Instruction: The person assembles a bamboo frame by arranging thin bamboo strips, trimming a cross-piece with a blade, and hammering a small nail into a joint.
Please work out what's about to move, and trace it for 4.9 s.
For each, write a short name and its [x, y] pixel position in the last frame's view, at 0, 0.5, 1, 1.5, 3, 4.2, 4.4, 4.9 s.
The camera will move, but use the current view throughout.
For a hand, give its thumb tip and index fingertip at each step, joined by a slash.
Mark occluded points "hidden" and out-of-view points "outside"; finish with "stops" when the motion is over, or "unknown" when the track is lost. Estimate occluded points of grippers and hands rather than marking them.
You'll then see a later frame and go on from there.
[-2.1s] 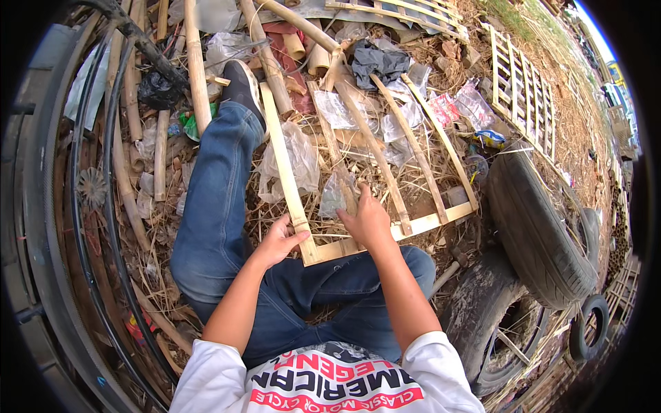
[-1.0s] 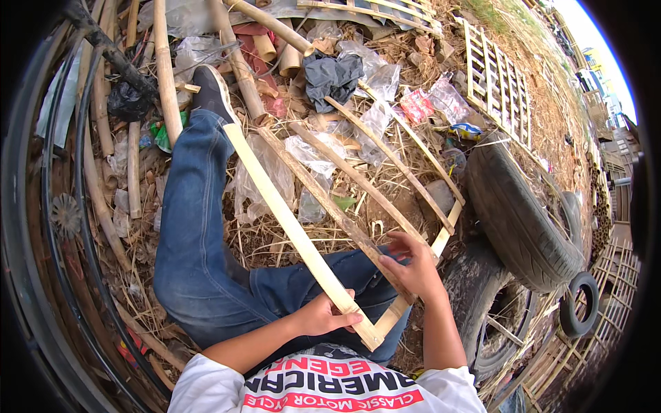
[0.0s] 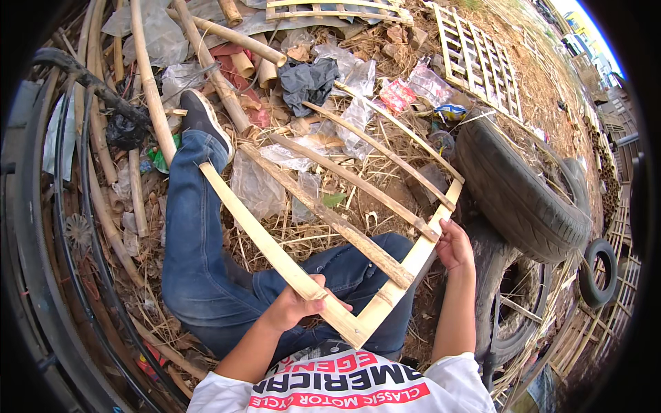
bamboo slat frame: [356, 182] [408, 187] [518, 27] [550, 41] [297, 104] [328, 126] [331, 132] [327, 134]
grey stone block: [429, 183] [429, 183] [429, 183] [429, 183] [429, 183] [429, 183] [416, 160] [429, 177]
left hand: [323, 304]/[313, 300] [223, 361]/[270, 345] [334, 388]/[370, 351] [181, 298]/[123, 254] [218, 169]/[219, 168] [242, 191]/[246, 194] [246, 194]/[249, 197] [242, 172]/[243, 176]
right hand: [442, 221]/[438, 216] [535, 154]/[529, 142] unknown

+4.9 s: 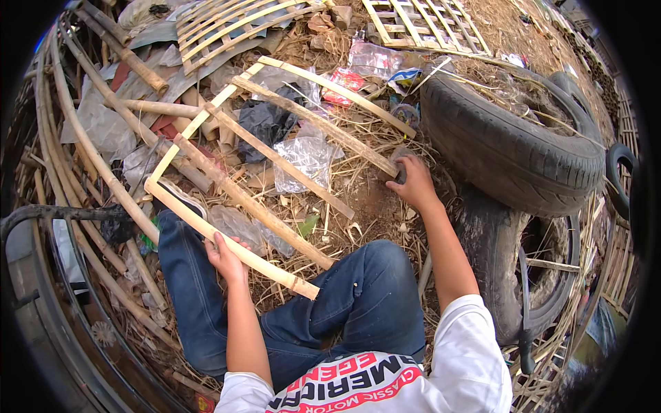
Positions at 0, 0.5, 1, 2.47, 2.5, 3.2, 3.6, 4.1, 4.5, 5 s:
bamboo slat frame: [281, 162] [277, 158] [273, 160] [271, 149] [272, 150] [274, 129] [282, 134] [274, 134] [274, 130] [279, 123]
grey stone block: [401, 165] [402, 170] [402, 170] [402, 170] [402, 170] [391, 193] [392, 199] stops
left hand: [215, 233]/[220, 234] [227, 230]/[223, 228] [223, 238]/[230, 238] [268, 240]/[280, 241] [266, 242]/[278, 242] [264, 177]/[275, 181] [273, 215]/[284, 219] [276, 230]/[288, 231] [170, 173]/[162, 180] [154, 176]/[163, 204]
right hand: [392, 185]/[399, 161] [400, 231]/[411, 204] [350, 259]/[361, 228] [401, 201]/[421, 162] [402, 199]/[422, 161] [399, 215]/[401, 172] [404, 224]/[403, 181] [326, 195]/[332, 166] [310, 196]/[328, 188] [310, 180]/[339, 171]

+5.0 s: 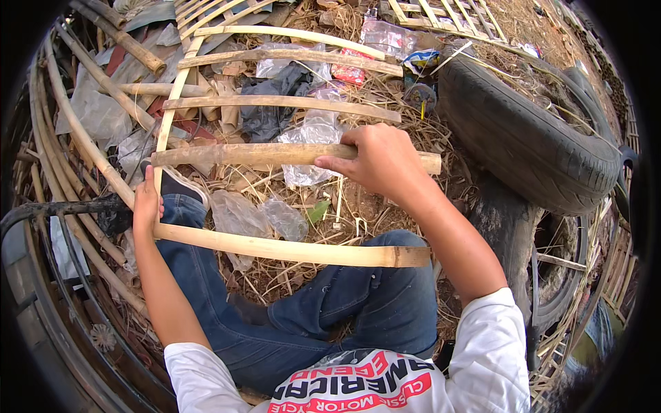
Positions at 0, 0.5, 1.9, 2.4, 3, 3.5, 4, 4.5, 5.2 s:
flat bamboo strip: hidden hidden hidden hidden [596, 172] [592, 161] [607, 162] [605, 268] [552, 304]
left hand: [148, 164]/[159, 193] [180, 161]/[192, 185] [244, 249]/[215, 228] [501, 317]/[510, 276] [504, 314]/[508, 282] [449, 302]/[451, 297] [505, 315]/[506, 290] [537, 319]/[555, 309] [420, 361]/[401, 356]
right hand: [322, 164]/[353, 154] [352, 130]/[362, 113] [462, 325]/[485, 305] [573, 295]/[587, 282] [575, 202]/[582, 201] [577, 195]/[580, 194] [604, 204]/[604, 206] unknown

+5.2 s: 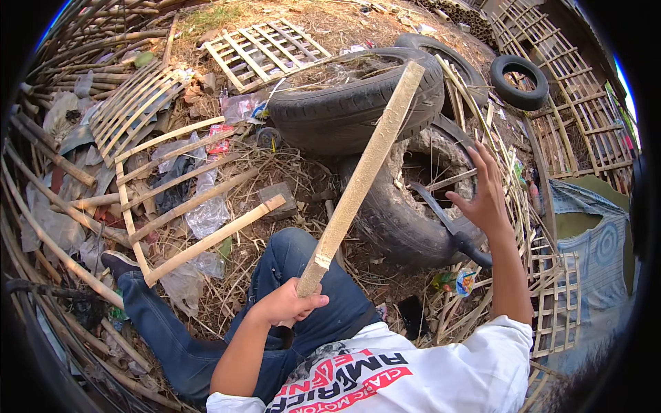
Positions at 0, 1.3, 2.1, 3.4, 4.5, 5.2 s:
flat bamboo strip: [362, 181] [291, 203] [293, 198] [295, 200] [308, 205] [264, 198]
black-handled machete: [446, 220] [259, 246] [319, 126] [299, 166] [427, 69] [309, 128]
left hand: [327, 301]/[309, 303] [317, 321]/[293, 320] [314, 319]/[287, 316] [300, 324]/[285, 312] [292, 347]/[277, 330] [289, 329]/[278, 319]
right hand: [450, 195]/[469, 148] [366, 231]/[354, 211] [417, 168]/[420, 156] [411, 220]/[419, 203] [460, 144]/[467, 138] [333, 243]/[345, 245]

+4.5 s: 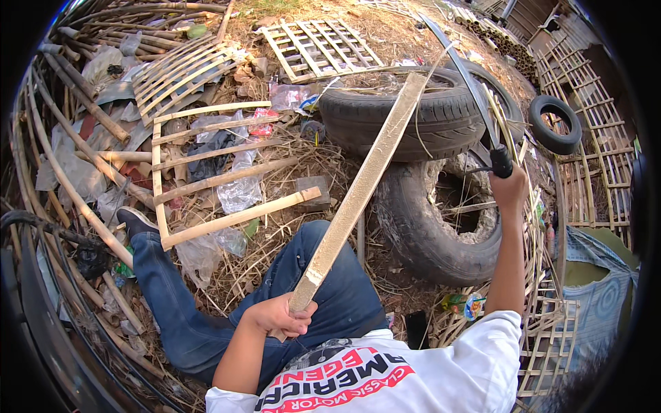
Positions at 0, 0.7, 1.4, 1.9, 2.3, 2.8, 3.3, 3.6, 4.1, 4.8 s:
flat bamboo strip: [357, 196] [327, 178] [355, 186] [276, 163] [184, 196] [192, 198] [207, 243] [255, 234] [324, 249] [339, 205]
black-handled machete: [475, 95] [364, 127] [428, 108] [433, 119] [484, 134] [404, 137] [348, 127] [414, 113] [466, 62] [299, 201]
left hand: [305, 334]/[292, 315] [311, 315]/[298, 304] [306, 330]/[293, 314] [282, 301]/[277, 292] [225, 273]/[245, 270] [268, 241]/[291, 230] [281, 252]/[296, 231] [259, 289]/[232, 257] [277, 310]/[263, 302] [332, 300]/[306, 295]
right hand: [494, 170]/[502, 167] [367, 239]/[377, 243] [354, 214]/[373, 206] [370, 237]/[384, 227] [450, 226]/[456, 221] [397, 236]/[399, 214] [330, 255]/[337, 247] [391, 224]/[402, 210] [449, 155]/[454, 142] [403, 210]/[401, 193]

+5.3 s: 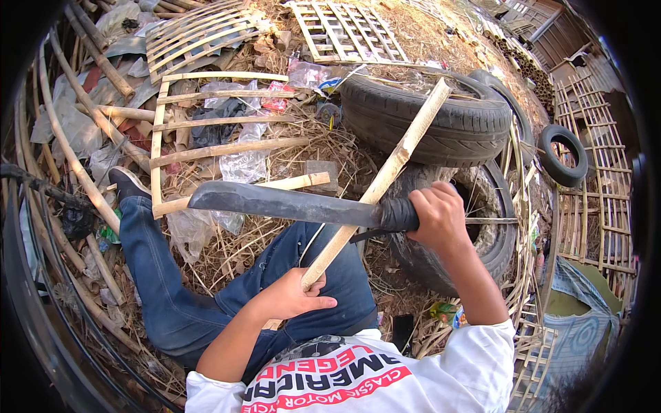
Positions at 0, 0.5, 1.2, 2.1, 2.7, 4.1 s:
flat bamboo strip: [372, 196] [363, 201] [355, 191] [357, 197] [356, 205] [324, 232]
black-handled machete: [305, 208] [355, 127] [335, 165] [356, 130] [368, 121] [345, 154]
left hand: [336, 304]/[308, 294] [341, 302]/[313, 292] [333, 309]/[313, 292] [337, 303]/[314, 288] [330, 320]/[314, 294] [296, 314]/[310, 267]
right hand: [413, 217]/[417, 207] [446, 191]/[451, 182] [424, 244]/[432, 228] [435, 208]/[443, 194] [394, 215]/[401, 208] [404, 226]/[411, 214]

